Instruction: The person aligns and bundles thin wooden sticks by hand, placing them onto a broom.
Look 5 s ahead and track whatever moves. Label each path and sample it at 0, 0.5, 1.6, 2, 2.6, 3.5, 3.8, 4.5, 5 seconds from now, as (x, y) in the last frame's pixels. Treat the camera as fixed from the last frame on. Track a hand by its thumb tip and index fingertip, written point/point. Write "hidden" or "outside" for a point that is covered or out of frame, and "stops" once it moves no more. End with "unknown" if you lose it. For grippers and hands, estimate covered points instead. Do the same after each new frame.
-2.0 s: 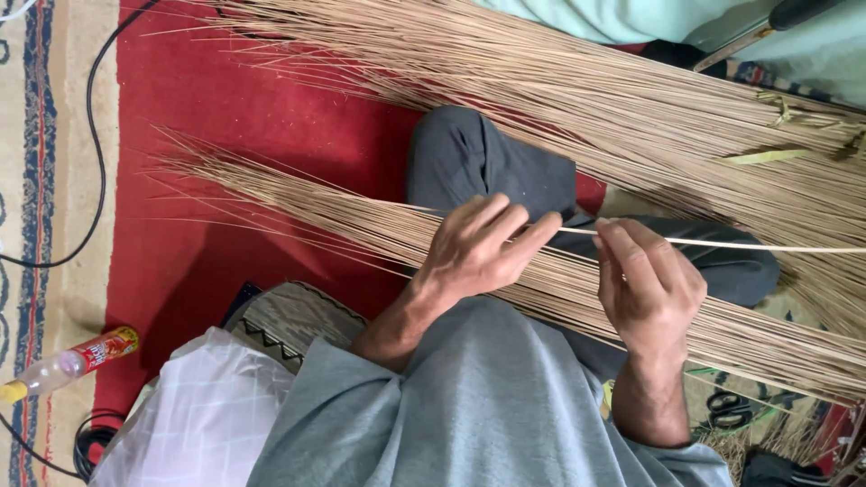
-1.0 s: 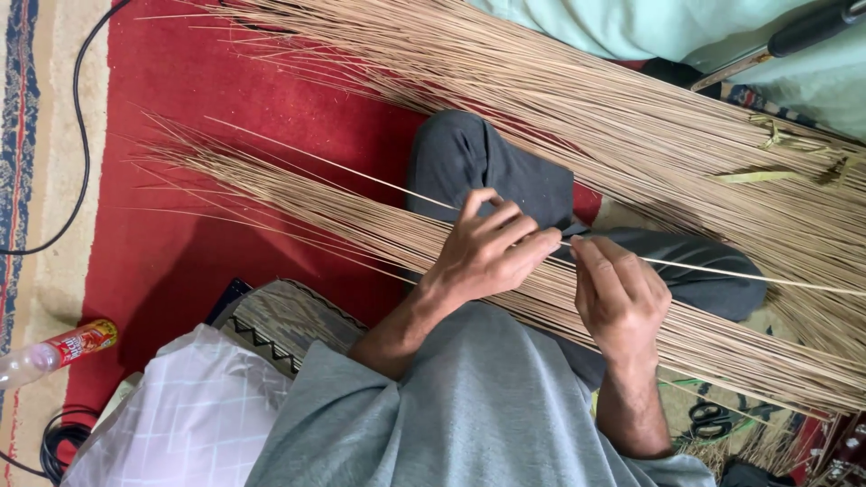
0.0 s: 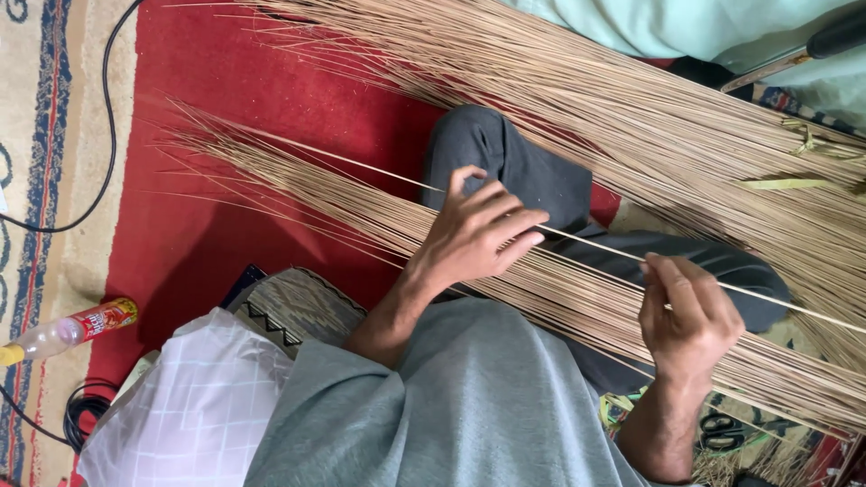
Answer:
thin wooden stick: (541, 227) (515, 219) (401, 197) (370, 200) (347, 193) (487, 229) (505, 225) (508, 229) (514, 227)
left hand: (543, 231)/(545, 220) (526, 219)/(525, 218) (537, 234)/(536, 234) (556, 251)/(559, 247) (507, 236)/(501, 229) (555, 244)/(547, 246) (526, 227)/(519, 227) (540, 237)/(532, 236) (526, 228)/(519, 227)
right hand: (655, 258)/(656, 258) (677, 261)/(680, 262) (622, 259)/(622, 254) (579, 262)/(577, 255) (644, 271)/(639, 266) (596, 265)/(597, 262) (642, 265)/(643, 260) (611, 269)/(616, 264) (641, 272)/(644, 269)

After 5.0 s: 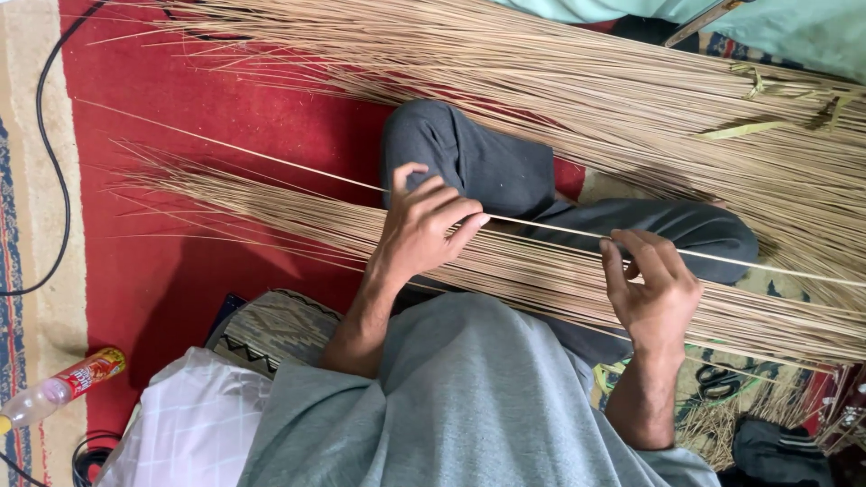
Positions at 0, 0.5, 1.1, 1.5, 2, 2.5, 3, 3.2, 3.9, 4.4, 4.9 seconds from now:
thin wooden stick: (476, 214) (504, 218) (538, 236) (521, 237) hidden hidden hidden hidden hidden hidden hidden
thin wooden stick: hidden hidden hidden hidden hidden hidden hidden hidden (663, 115) (684, 169) (656, 197)
left hand: (487, 214)/(480, 214) (487, 214)/(479, 213) (495, 233)/(492, 227) (486, 239)/(481, 237) (480, 242)/(477, 245) (479, 237)/(484, 239) (518, 93)/(523, 90) (511, 81)/(524, 63) (480, 118)/(488, 95) (439, 175)/(459, 161) (488, 209)/(501, 199)
right hand: (611, 239)/(613, 235) (609, 244)/(609, 240) (572, 248)/(573, 246) (532, 257)/(534, 252) (546, 249)/(547, 240) (557, 260)/(553, 253) (609, 111)/(608, 95) (616, 87)/(612, 78) (763, 115)/(754, 117) (621, 173)/(633, 156) (524, 207)/(518, 206)

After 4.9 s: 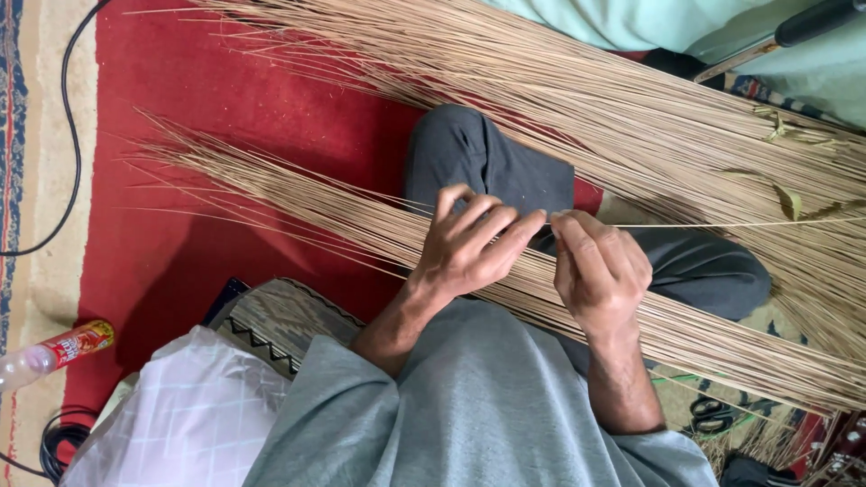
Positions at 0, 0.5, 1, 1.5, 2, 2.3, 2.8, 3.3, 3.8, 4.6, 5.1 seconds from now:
thin wooden stick: (697, 226) (640, 234) (610, 221) (570, 229) (523, 225) (522, 221) (480, 210) (433, 198) (395, 183) (347, 202) (359, 190)
left hand: (527, 220)/(543, 211) (523, 227)/(534, 207) (474, 205)/(481, 197) (507, 216)/(515, 215) (551, 234)/(562, 227) (515, 218)/(517, 215) (519, 220)/(520, 219) (536, 226)/(539, 226) (533, 228)/(536, 219) (531, 235)/(537, 235) (517, 225)/(514, 221)
right hand: (562, 223)/(556, 220) (588, 227)/(580, 226) (657, 224)/(652, 221) (627, 238)/(624, 234) (589, 244)/(586, 239) (627, 245)/(625, 242) (627, 246)/(625, 241) (589, 247)/(587, 242) (596, 246)/(582, 244) (567, 248)/(563, 239) (622, 249)/(614, 241)

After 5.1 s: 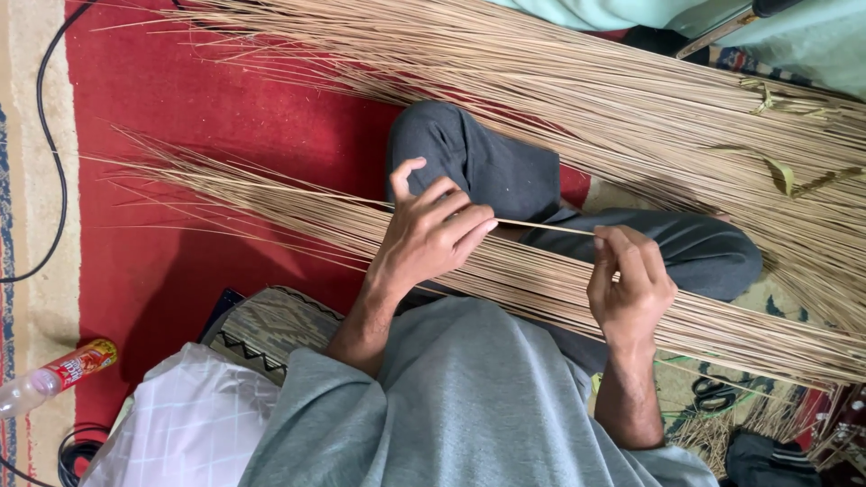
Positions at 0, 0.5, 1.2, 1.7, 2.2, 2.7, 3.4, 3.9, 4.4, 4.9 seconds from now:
thin wooden stick: (332, 195) (378, 193) (429, 202) (435, 202) (446, 201) (492, 221) (504, 225) (505, 223) (519, 222) (528, 226)
left hand: (496, 219)/(493, 215) (519, 229)/(515, 221) (516, 228)/(514, 216) (524, 225)/(520, 221) (527, 223)/(522, 223) (512, 224)/(508, 223) (525, 229)/(520, 230) (508, 220)/(503, 222) (490, 211)/(483, 213) (483, 210)/(476, 208)
right hand: (604, 236)/(596, 228) (574, 237)/(567, 234) (580, 237)/(574, 237) (569, 236)/(561, 233) (557, 235)/(551, 233) (584, 247)/(581, 240) (558, 243)/(551, 239) (581, 246)/(579, 239) (593, 246)/(590, 242) (584, 246)/(582, 242)

